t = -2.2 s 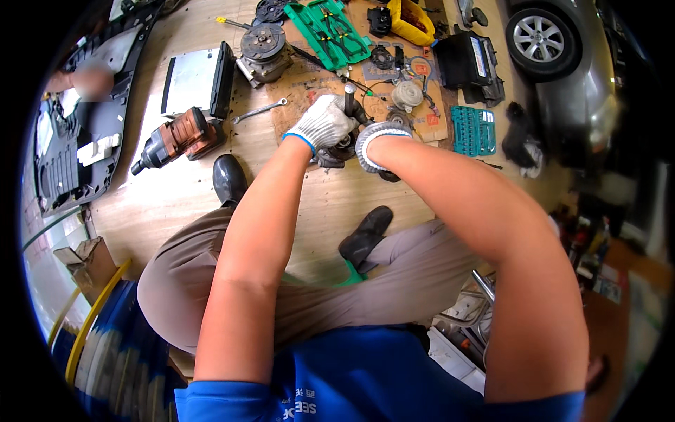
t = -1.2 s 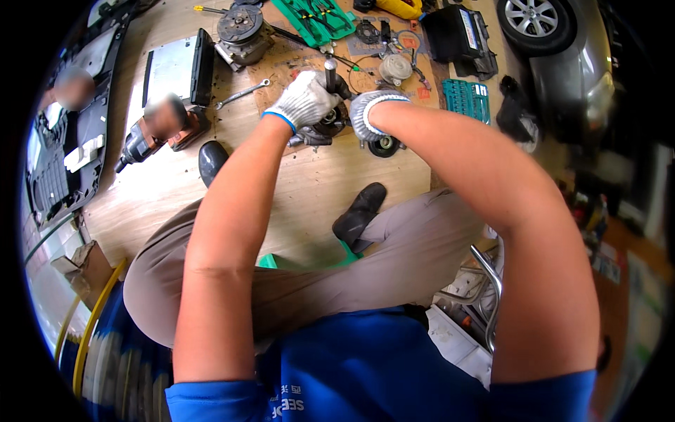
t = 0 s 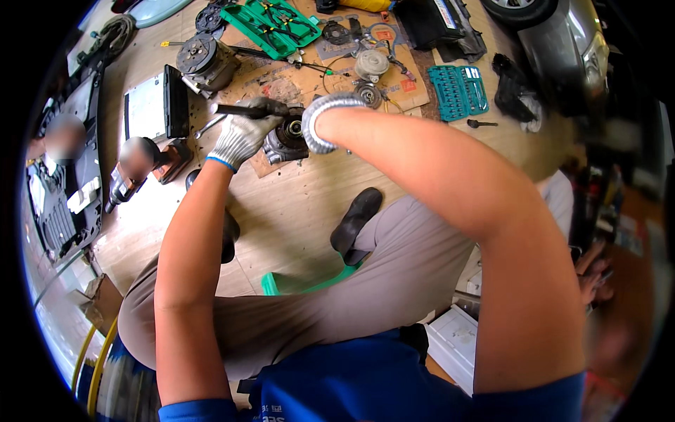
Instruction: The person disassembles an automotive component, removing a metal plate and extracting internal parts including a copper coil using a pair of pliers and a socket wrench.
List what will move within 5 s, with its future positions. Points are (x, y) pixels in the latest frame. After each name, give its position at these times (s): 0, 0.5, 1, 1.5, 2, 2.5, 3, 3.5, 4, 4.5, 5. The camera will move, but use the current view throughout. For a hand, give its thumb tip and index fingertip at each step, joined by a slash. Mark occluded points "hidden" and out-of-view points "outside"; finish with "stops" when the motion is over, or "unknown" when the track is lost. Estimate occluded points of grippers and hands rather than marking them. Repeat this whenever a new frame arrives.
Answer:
dark steel chisel: (243, 111) (245, 109) (263, 102) (283, 98) (283, 97) (298, 93) (277, 96) (245, 99) (245, 105) (244, 110) (236, 120)
long-nose pliers with black and yellow handles: hidden hidden hidden hidden hidden hidden (332, 144) (392, 78) (439, 85) (392, 103) (359, 114)
left hand: (280, 118)/(281, 112) (284, 115)/(285, 110) (289, 115)/(294, 109) (291, 115)/(297, 113) (295, 115)/(302, 114) (305, 108)/(309, 108) (297, 113)/(299, 108) (287, 113)/(288, 109) (286, 111)/(288, 107) (283, 118)/(285, 113) (282, 120)/(285, 115)
right hand: (322, 144)/(325, 133) (317, 144)/(321, 131) (333, 143)/(336, 139) (336, 144)/(340, 141) (334, 142)/(339, 137) (331, 140)/(333, 131) (387, 149)/(388, 148) (403, 133)/(398, 132) (429, 148)/(419, 125) (393, 132)/(390, 135) (362, 126)/(371, 115)

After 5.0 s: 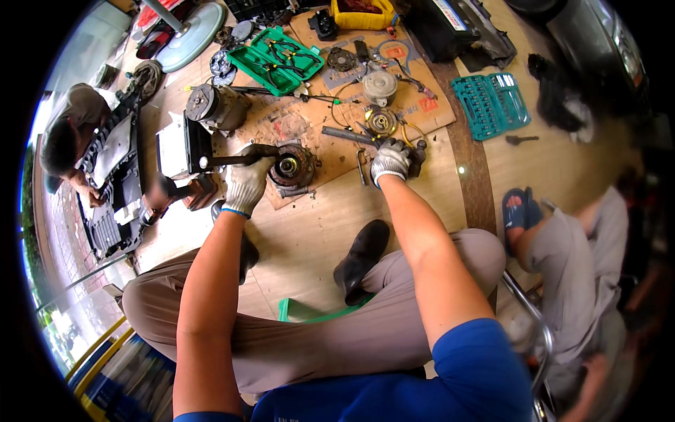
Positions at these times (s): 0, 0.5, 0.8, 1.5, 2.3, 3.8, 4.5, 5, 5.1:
dark steel chisel: (230, 160) (276, 160) (305, 161) (316, 153) hidden (311, 144) (334, 142) (327, 158) (326, 153)
long-nose pliers with black and yellow handles: (376, 140) (398, 150) (398, 150) (398, 150) (398, 150) (398, 150) hidden hidden hidden
left hand: (272, 157)/(277, 152) (297, 156)/(291, 141) (261, 159)/(259, 157) (274, 161)/(282, 156) (276, 149)/(285, 149) (172, 155)/(172, 123) (185, 165)/(181, 133) (187, 175)/(183, 141) (187, 177)/(183, 141)
right hand: (381, 153)/(392, 140) (264, 150)/(276, 141) (274, 144)/(289, 151) (289, 150)/(291, 156) (262, 155)/(275, 155) (271, 153)/(284, 153) (296, 155)/(300, 149) (288, 175)/(293, 172) (288, 174)/(295, 174)

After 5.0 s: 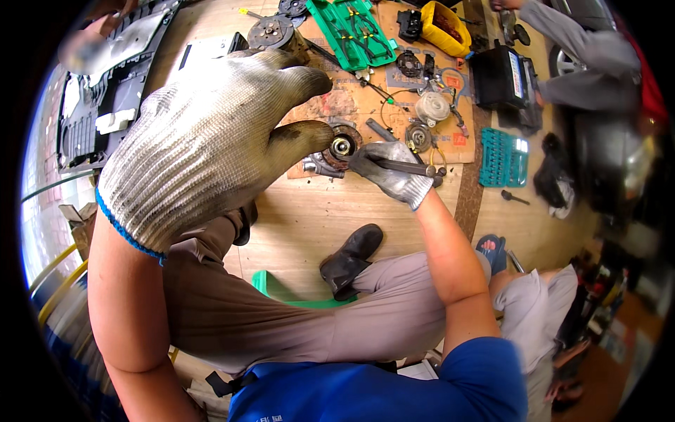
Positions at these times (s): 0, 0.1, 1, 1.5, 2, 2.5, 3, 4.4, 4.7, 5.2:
dark steel chisel: (397, 166) (397, 161) (425, 148) (396, 134) (400, 127) (397, 133) (377, 146) (398, 136) (394, 145) (399, 131)
left hand: (302, 134)/(306, 83) (302, 136)/(306, 83) (302, 117)/(292, 78) (304, 116)/(298, 78) (290, 120)/(292, 72) (289, 127)/(290, 76) (291, 130)/(293, 75) (316, 110)/(310, 74) (314, 118)/(314, 71) (304, 119)/(293, 75)
right hand: (351, 164)/(351, 162) (351, 163)/(351, 164) (387, 133)/(385, 145) (369, 123)/(368, 136) (370, 115)/(366, 123) (361, 120)/(358, 135) (333, 137)/(336, 139) (362, 125)/(363, 141) (355, 136)/(361, 142) (376, 114)/(373, 124)

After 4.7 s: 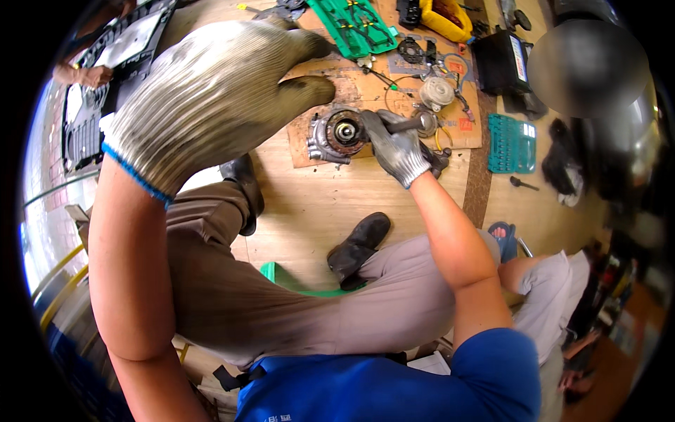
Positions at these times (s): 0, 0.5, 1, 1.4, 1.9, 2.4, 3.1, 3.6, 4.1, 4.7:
dark steel chisel: (399, 127) (402, 111) (401, 112) (394, 115) (416, 121) (411, 125) (399, 151) (434, 128) (400, 119) (381, 119)
left hand: (313, 89)/(312, 48) (303, 90)/(291, 52) (276, 94)/(271, 52) (276, 82)/(269, 49) (293, 87)/(282, 61) (280, 91)/(287, 54) (272, 87)/(292, 49) (287, 88)/(283, 56) (284, 85)/(287, 56) (305, 92)/(299, 58)
right hand: (359, 118)/(365, 125) (378, 95)/(376, 105) (381, 92)/(370, 108) (367, 93)/(367, 114) (382, 101)/(382, 118) (397, 105)/(386, 119) (376, 135)/(372, 140) (410, 108)/(401, 118) (371, 108)/(374, 125) (367, 96)/(354, 86)

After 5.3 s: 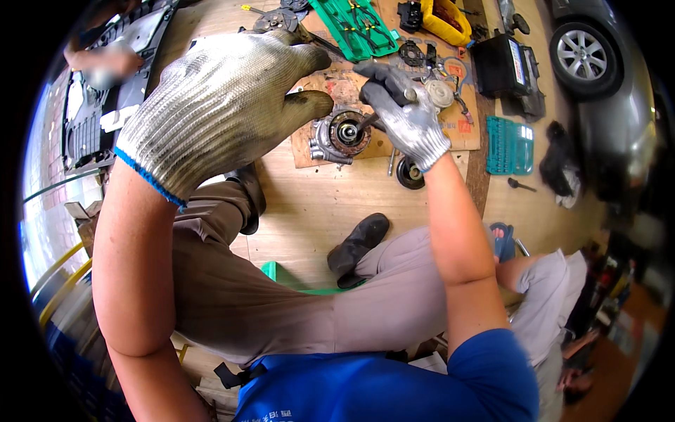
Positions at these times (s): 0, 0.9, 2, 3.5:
dark steel chisel: (384, 110) (397, 122) (400, 125) (387, 165)
left hand: (309, 101)/(309, 58) (291, 98)/(290, 60) (364, 148)/(338, 112) (350, 136)/(323, 102)
right hand: (363, 88)/(359, 82) (389, 100)/(368, 102) (386, 106)/(368, 105) (530, 107)/(515, 86)

